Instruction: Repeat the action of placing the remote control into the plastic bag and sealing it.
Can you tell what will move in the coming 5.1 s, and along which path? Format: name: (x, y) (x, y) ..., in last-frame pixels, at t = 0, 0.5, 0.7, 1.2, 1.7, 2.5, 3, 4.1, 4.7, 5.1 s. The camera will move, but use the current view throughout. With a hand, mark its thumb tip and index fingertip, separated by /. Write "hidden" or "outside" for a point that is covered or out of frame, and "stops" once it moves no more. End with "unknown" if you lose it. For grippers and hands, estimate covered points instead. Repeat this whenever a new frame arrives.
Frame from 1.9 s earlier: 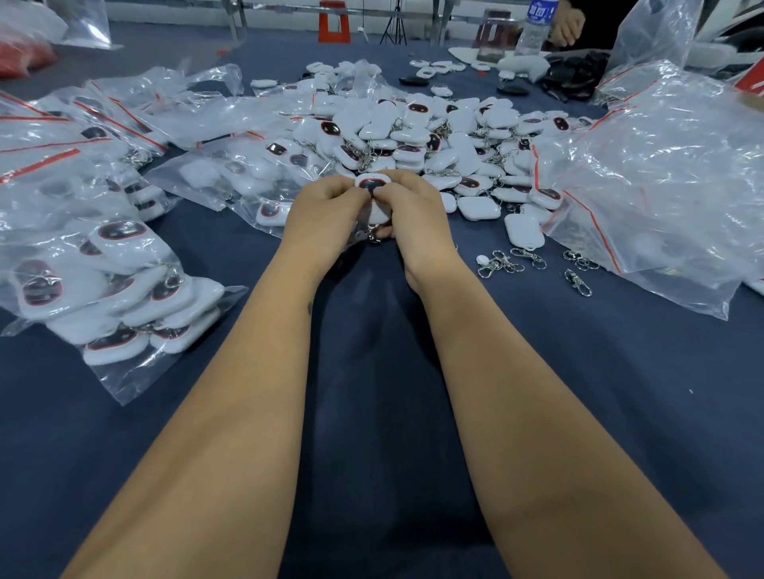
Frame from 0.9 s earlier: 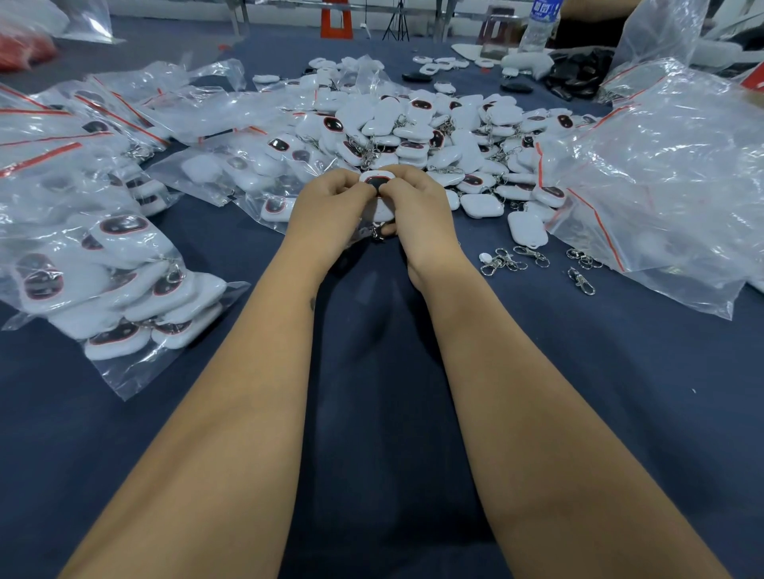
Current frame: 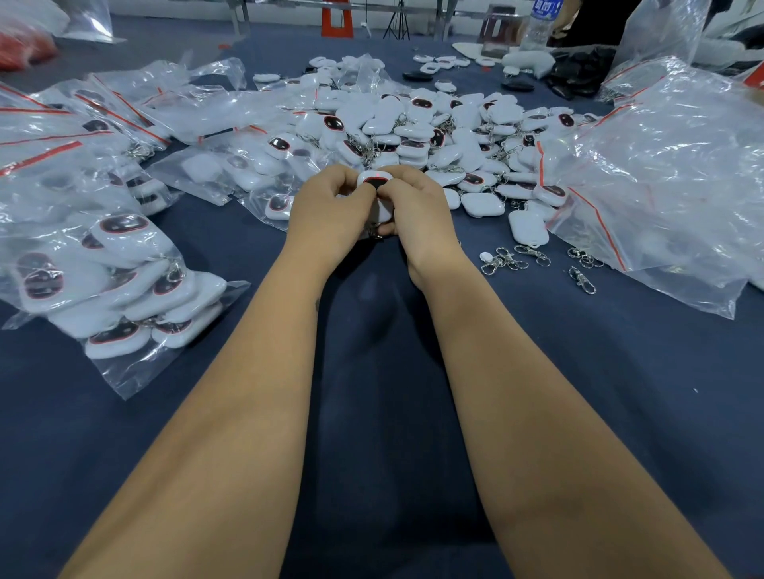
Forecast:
clear zip bag with red seal: (292, 207) (299, 206) (299, 208) (298, 199) (304, 190) (322, 177) (307, 204) (288, 204) (285, 205) (282, 206)
white keychain remote: (377, 192) (397, 172) (395, 171) (373, 185) hidden hidden hidden hidden hidden hidden
white keychain remote: hidden hidden hidden hidden hidden hidden hidden (411, 199) (381, 172) (367, 191)
left hand: (367, 186)/(373, 192) (368, 210)/(377, 181) (378, 216)/(387, 172) (370, 192)/(381, 142) (349, 176)/(364, 128) (296, 185)/(305, 146) (345, 213)/(376, 213) (352, 205)/(370, 198) (348, 204)/(370, 208) (345, 203)/(363, 168)
right hand: (380, 195)/(364, 179) (408, 170)/(409, 166) (402, 171)/(411, 165) (370, 186)/(371, 175) (365, 167)/(357, 209) (370, 202)/(344, 173) (444, 185)/(431, 151) (418, 220)/(421, 185) (376, 185)/(379, 166) (363, 199)/(360, 184)

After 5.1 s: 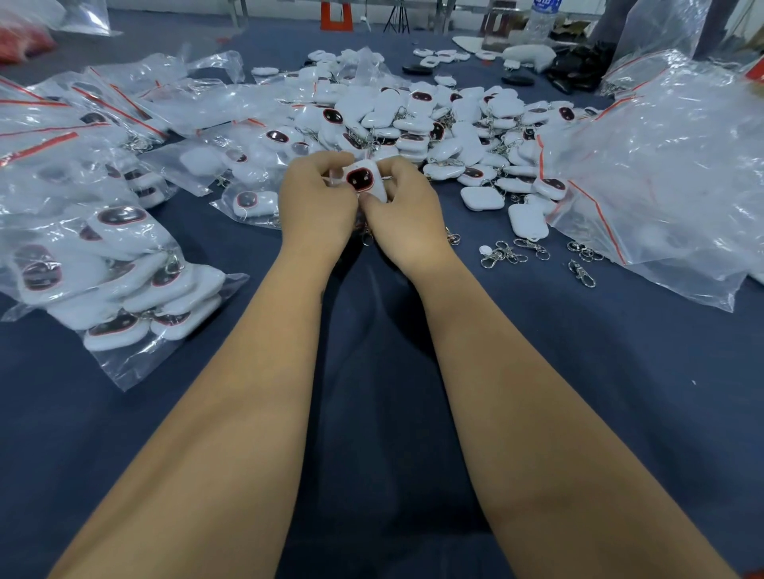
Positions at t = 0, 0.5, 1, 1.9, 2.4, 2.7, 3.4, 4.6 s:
clear zip bag with red seal: (281, 199) (282, 201) (281, 200) (286, 199) (289, 200) (293, 200) (298, 188) (286, 195)
white keychain remote: (366, 184) (376, 180) (375, 182) (375, 185) (395, 168) (384, 167) (361, 181) hidden
left hand: (344, 196)/(362, 161) (354, 192)/(364, 201) (368, 175)/(370, 191) (363, 182)/(369, 200) (354, 194)/(374, 183) (371, 209)/(382, 200) (368, 189)/(365, 131) (342, 208)/(351, 176)
right hand: (362, 192)/(359, 177) (370, 192)/(371, 169) (375, 188)/(364, 167) (379, 185)/(363, 171) (398, 160)/(396, 157) (388, 172)/(399, 161) (383, 190)/(365, 181) (377, 205)/(389, 201)

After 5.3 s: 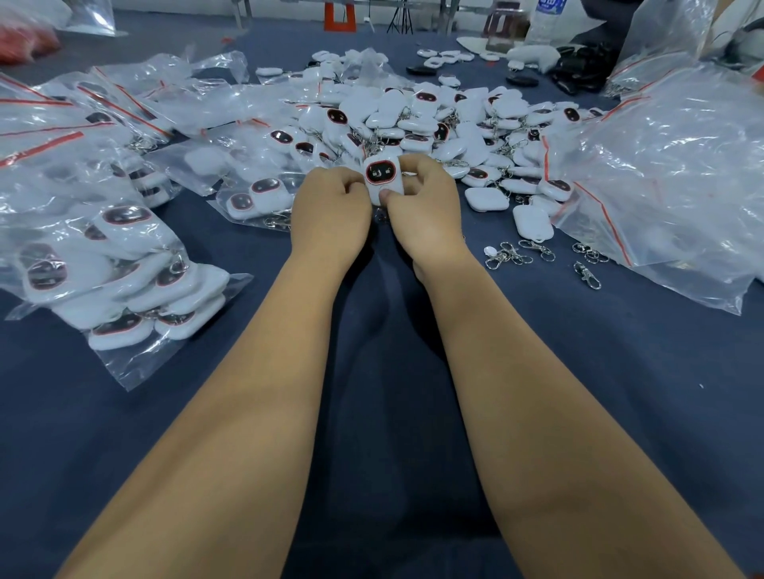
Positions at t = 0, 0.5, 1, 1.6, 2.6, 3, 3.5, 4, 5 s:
clear zip bag with red seal: (289, 195) (289, 194) (292, 193) (293, 192) (294, 192) (293, 192) (293, 194) (294, 191) (304, 185)
white keychain remote: (383, 179) (388, 177) (384, 182) (384, 185) (384, 186) (380, 188) (383, 163) (382, 165) hidden
left hand: (347, 193)/(361, 214) (356, 192)/(367, 210) (372, 181)/(382, 201) (371, 181)/(379, 198) (372, 175)/(382, 184) (369, 176)/(377, 186) (357, 185)/(350, 136) (365, 164)/(355, 131) (358, 178)/(347, 152)
right hand: (385, 200)/(383, 169) (380, 186)/(388, 170) (382, 192)/(381, 176) (389, 181)/(379, 172) (391, 188)/(378, 173) (387, 192)/(374, 178) (384, 170)/(398, 151) (389, 156)/(383, 161) (380, 167)/(360, 169)

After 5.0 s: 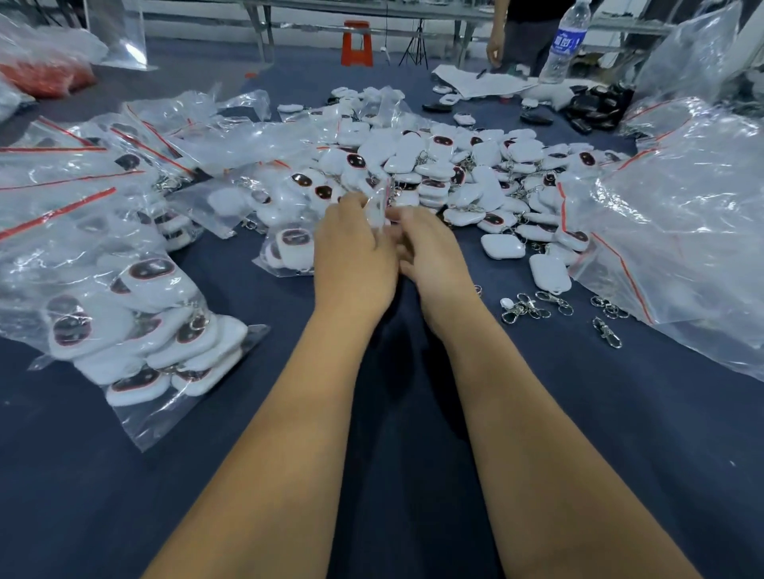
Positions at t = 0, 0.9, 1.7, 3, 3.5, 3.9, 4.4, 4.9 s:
clear zip bag with red seal: (322, 233) (302, 241) (278, 246) (299, 245) stops
white keychain remote: hidden hidden (442, 237) (391, 247) (399, 234) (403, 233) (399, 236) (394, 237)
left hand: (375, 228)/(365, 201) (359, 253)/(366, 239) (328, 245)/(336, 223) (361, 202)/(373, 253) (386, 236)/(396, 255) (394, 231)/(407, 220) (393, 229)/(399, 225) (388, 231)/(396, 233)
right hand: (397, 218)/(377, 219) (391, 215)/(408, 173) (473, 214)/(455, 205) (394, 264)/(376, 233) (396, 253)/(389, 226) (408, 235)/(396, 222) (405, 236)/(391, 223) (402, 236)/(387, 222)

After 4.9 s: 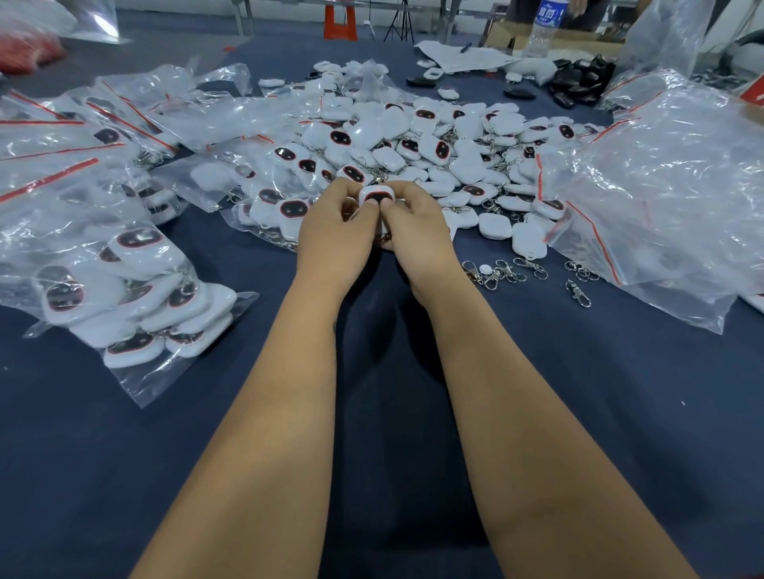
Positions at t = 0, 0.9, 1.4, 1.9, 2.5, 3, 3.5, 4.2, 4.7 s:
white keychain remote: (377, 207) (412, 176) (381, 173) hidden hidden hidden hidden hidden hidden
left hand: (371, 200)/(379, 202) (348, 210)/(361, 216) (351, 212)/(365, 215) (359, 183)/(365, 177) (343, 236)/(346, 217) (349, 231)/(364, 235) (359, 217)/(373, 205) (382, 210)/(386, 202) (379, 211)/(385, 201)
right hand: (386, 206)/(371, 193) (416, 178)/(432, 169) (388, 178)/(401, 160) (367, 222)/(352, 229) (446, 240)/(453, 206) (394, 212)/(393, 176) (372, 232)/(382, 193) (387, 232)/(397, 180) (397, 215)/(381, 200)

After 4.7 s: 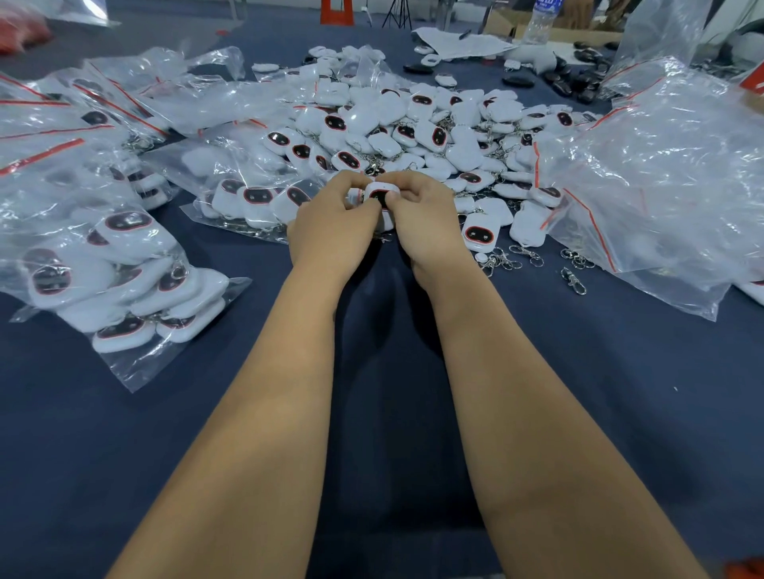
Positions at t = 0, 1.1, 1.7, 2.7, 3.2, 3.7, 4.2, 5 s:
clear zip bag with red seal: (272, 203) (269, 204) (273, 203) (282, 205) (285, 207) (269, 206) (256, 204) (254, 208)
white keychain remote: (382, 203) (378, 204) (401, 182) (370, 181) hidden hidden hidden hidden
white keychain remote: (480, 232) (480, 232) (480, 232) (480, 232) (480, 232) hidden hidden (401, 183)
left hand: (374, 196)/(380, 186) (370, 198)/(378, 186) (346, 220)/(346, 207) (353, 178)/(363, 162) (356, 186)/(374, 171) (351, 212)/(347, 205) (342, 202)/(352, 202) (395, 204)/(393, 160)
right hand: (393, 201)/(377, 186) (389, 219)/(371, 188) (397, 192)/(403, 168) (367, 190)/(374, 176) (361, 223)/(349, 224) (427, 226)/(424, 204) (410, 189)/(410, 178) (404, 177)/(402, 170)

